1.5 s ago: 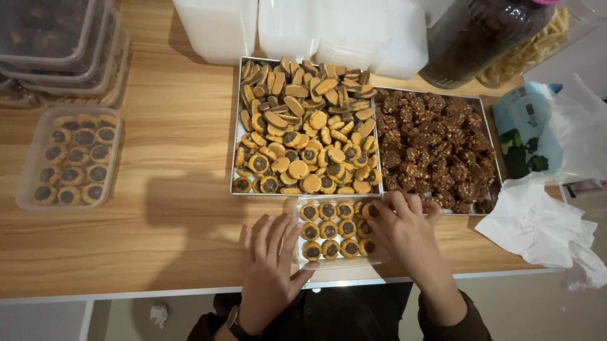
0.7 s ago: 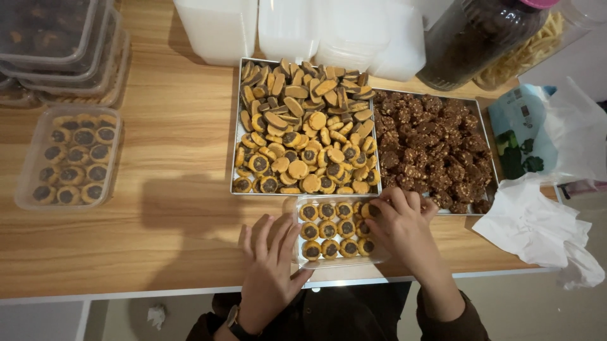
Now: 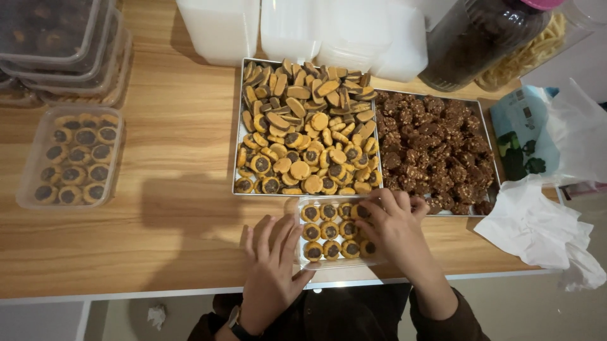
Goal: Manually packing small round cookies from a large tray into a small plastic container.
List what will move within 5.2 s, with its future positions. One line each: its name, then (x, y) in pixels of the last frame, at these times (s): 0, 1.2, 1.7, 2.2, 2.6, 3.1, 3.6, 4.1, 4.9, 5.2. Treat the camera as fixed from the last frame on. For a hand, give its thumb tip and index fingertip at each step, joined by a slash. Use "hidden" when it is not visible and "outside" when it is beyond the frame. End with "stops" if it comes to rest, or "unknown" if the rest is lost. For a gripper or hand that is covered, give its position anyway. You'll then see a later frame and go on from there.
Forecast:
right hand: (357, 224)/(363, 205) (347, 227)/(345, 211) (351, 244)/(347, 225) (332, 261)/(328, 243) (330, 242)/(325, 217) (335, 270)/(332, 261) (315, 267)/(305, 238) (309, 248)/(304, 218) (375, 228)/(376, 206) (367, 220)/(372, 203)

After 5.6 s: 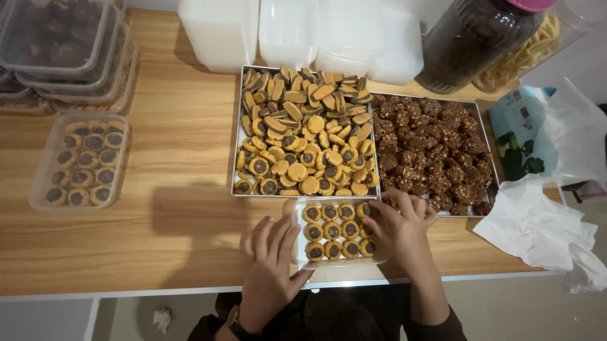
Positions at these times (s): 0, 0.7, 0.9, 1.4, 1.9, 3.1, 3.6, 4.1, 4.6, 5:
right hand: (363, 224)/(372, 203) (355, 230)/(367, 210) (356, 233)/(365, 206) (359, 226)/(366, 207) (362, 223)/(371, 205) (356, 225)/(366, 207) (356, 226)/(365, 209) (355, 230)/(366, 209) (353, 181)/(351, 168) (330, 161)/(338, 148)

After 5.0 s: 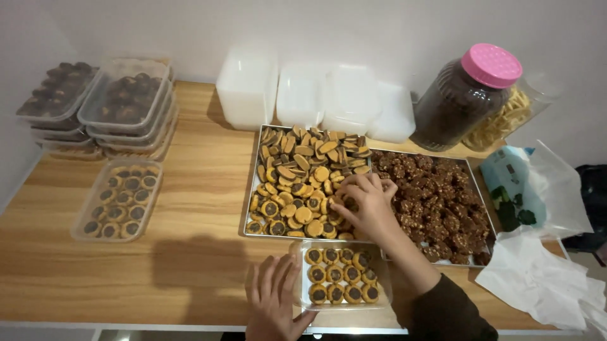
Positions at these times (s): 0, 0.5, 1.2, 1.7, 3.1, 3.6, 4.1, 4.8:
round chocolate-centered cookie: (269, 209) (269, 209) (269, 209) (269, 209) (269, 209) (267, 210) (376, 254) (363, 276)
right hand: (331, 207)/(338, 195) (352, 196)/(350, 191) (333, 224)/(334, 204) (321, 231)/(317, 217) (280, 207)/(281, 194) (271, 225)/(269, 202) (376, 272)/(385, 243) (353, 286)/(373, 272)

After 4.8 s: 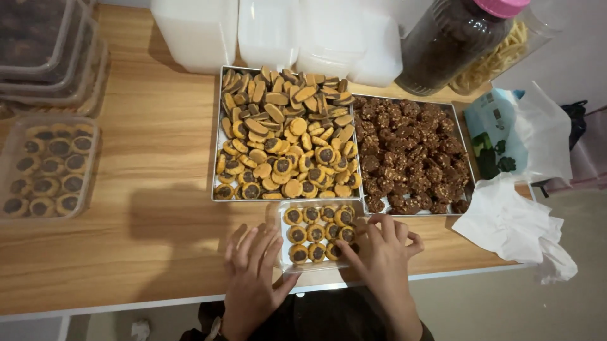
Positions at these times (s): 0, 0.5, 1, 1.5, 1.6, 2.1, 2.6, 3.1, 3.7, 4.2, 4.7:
left hand: (302, 273)/(280, 238) (296, 268)/(286, 255) (296, 267)/(285, 256) (298, 267)/(286, 255) (298, 268)/(286, 254) (299, 268)/(287, 255) (297, 267)/(285, 255) (298, 268)/(286, 253) (298, 267)/(285, 255) (300, 265)/(288, 250) (301, 269)/(286, 255)
right hand: (337, 244)/(357, 229) (338, 237)/(361, 232) (338, 243)/(354, 226) (340, 245)/(352, 225) (343, 242)/(351, 226) (338, 230)/(338, 217) (353, 235)/(354, 219) (347, 248)/(354, 229) (345, 244)/(349, 225) (291, 247)/(286, 220) (323, 239)/(313, 207)

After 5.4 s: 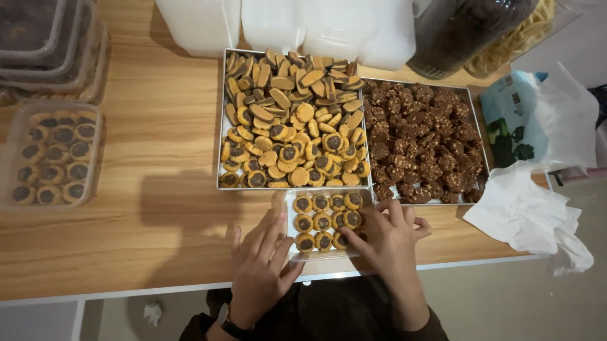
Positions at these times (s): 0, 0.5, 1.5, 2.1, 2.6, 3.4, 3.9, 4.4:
right hand: (341, 231)/(361, 212) (343, 205)/(365, 195) (347, 235)/(367, 209) (345, 216)/(362, 195) (340, 204)/(361, 198) (350, 237)/(368, 218) (354, 233)/(364, 216) (357, 236)/(357, 220)

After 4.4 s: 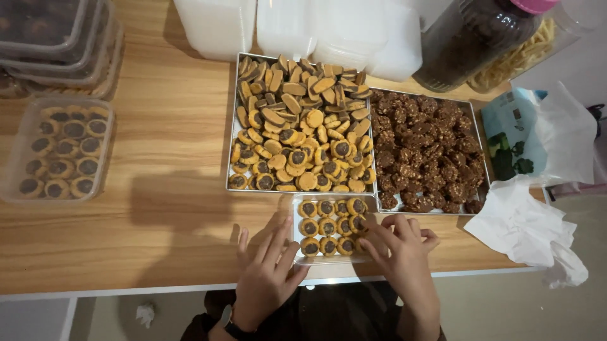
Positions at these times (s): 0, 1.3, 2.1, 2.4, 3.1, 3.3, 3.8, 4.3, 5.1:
round chocolate-centered cookie: (298, 157) (298, 157) (302, 160) (332, 184) (365, 241) stops
right hand: (362, 242)/(363, 226) (330, 176)/(323, 159) (304, 171)/(301, 148) (331, 203)/(331, 183) (371, 248)/(360, 240) (367, 245)/(358, 242) (375, 239)/(358, 235) (389, 225)/(379, 213) (384, 222)/(366, 209)

